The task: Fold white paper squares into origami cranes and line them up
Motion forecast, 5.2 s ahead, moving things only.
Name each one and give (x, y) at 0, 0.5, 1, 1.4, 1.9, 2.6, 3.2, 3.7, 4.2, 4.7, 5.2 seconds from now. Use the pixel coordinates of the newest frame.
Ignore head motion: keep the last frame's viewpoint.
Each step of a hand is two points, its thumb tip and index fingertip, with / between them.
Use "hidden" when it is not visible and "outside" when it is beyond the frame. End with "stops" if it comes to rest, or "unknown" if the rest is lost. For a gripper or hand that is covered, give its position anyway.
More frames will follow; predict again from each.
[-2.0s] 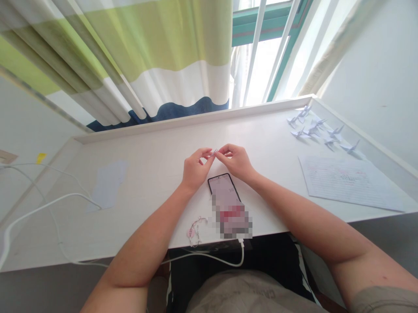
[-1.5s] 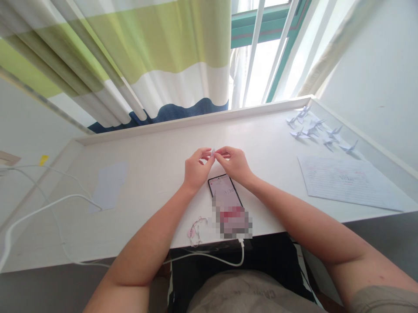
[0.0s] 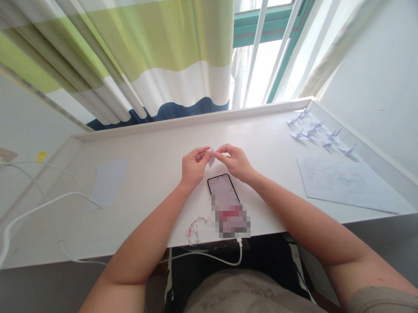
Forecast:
left hand: (216, 152)/(211, 149) (214, 151)/(209, 145) (217, 153)/(214, 156) (219, 154)/(214, 158) (219, 157)/(216, 151) (218, 158)/(215, 150) (218, 158)/(216, 151) (219, 158)/(214, 151) (218, 156)/(211, 150) (217, 155)/(208, 149) (215, 153)/(203, 146)
right hand: (211, 153)/(215, 156) (211, 155)/(214, 158) (212, 157)/(213, 159) (214, 155)/(212, 155) (215, 154)/(215, 150) (217, 159)/(216, 156) (217, 160)/(217, 160) (216, 158)/(219, 158) stops

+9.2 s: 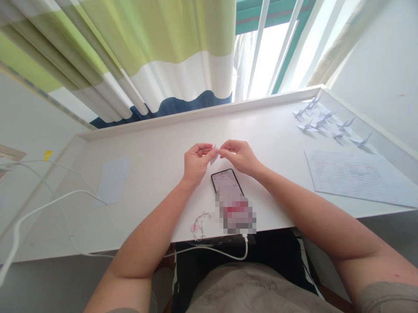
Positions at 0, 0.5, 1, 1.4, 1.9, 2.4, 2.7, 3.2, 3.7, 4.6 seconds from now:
white origami crane: (215, 155) (215, 155) (222, 144) (224, 144) (220, 150) (220, 148) (217, 148) (254, 131) (320, 133) (342, 140)
left hand: (221, 149)/(212, 147) (219, 147)/(212, 147) (220, 154)/(216, 152) (225, 152)/(221, 154) (224, 152)/(215, 152) (222, 149)/(219, 150) (223, 150)/(219, 150) (263, 129)/(249, 129) (329, 132)/(317, 131) (344, 137)/(341, 133)
right hand: (215, 150)/(220, 155) (215, 148)/(218, 151) (225, 139)/(228, 143) (226, 138)/(229, 142) (221, 145)/(225, 147) (221, 145)/(224, 148) (220, 146)/(222, 149) (261, 130)/(260, 123) (321, 136)/(331, 130) (347, 139)/(346, 145)

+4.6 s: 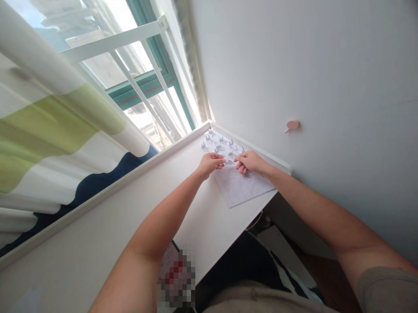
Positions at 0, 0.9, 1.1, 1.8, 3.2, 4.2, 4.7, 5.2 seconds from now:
black smartphone: (174, 271) (174, 271) (174, 271) (174, 271) (173, 261) (179, 259) stops
left hand: (226, 161)/(223, 160) (225, 168)/(224, 161) (226, 171)/(223, 163) (146, 223)/(144, 217) (161, 271)/(156, 251) (158, 259)/(160, 245) (151, 248)/(165, 241) (140, 244)/(152, 232)
right hand: (232, 160)/(233, 164) (230, 164)/(239, 167) (229, 164)/(236, 168) (172, 213)/(177, 214) (150, 234)/(152, 228) (149, 236)/(152, 235) (150, 237)/(152, 234) (156, 246)/(150, 238)

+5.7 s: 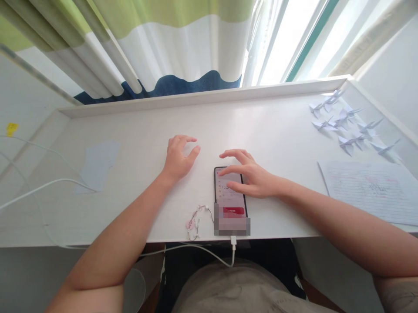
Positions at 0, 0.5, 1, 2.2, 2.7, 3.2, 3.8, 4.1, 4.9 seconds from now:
white paper square: (93, 177) (93, 177) (93, 177) (93, 177) (110, 191) (119, 190) (101, 191) (85, 179) (222, 140)
left hand: (197, 147)/(196, 142) (197, 148)/(197, 145) (206, 156)/(207, 151) (135, 161)/(135, 152) (101, 204)/(106, 200) (104, 206)/(110, 199) (87, 203)/(92, 195) (62, 188)/(75, 183) (213, 127)/(208, 126)
right hand: (227, 186)/(218, 182) (229, 219)/(222, 213) (232, 181)/(230, 187) (208, 165)/(207, 172) (103, 204)/(95, 196) (111, 202)/(106, 194) (100, 196)/(103, 195) (78, 185)/(72, 181) (233, 141)/(236, 147)

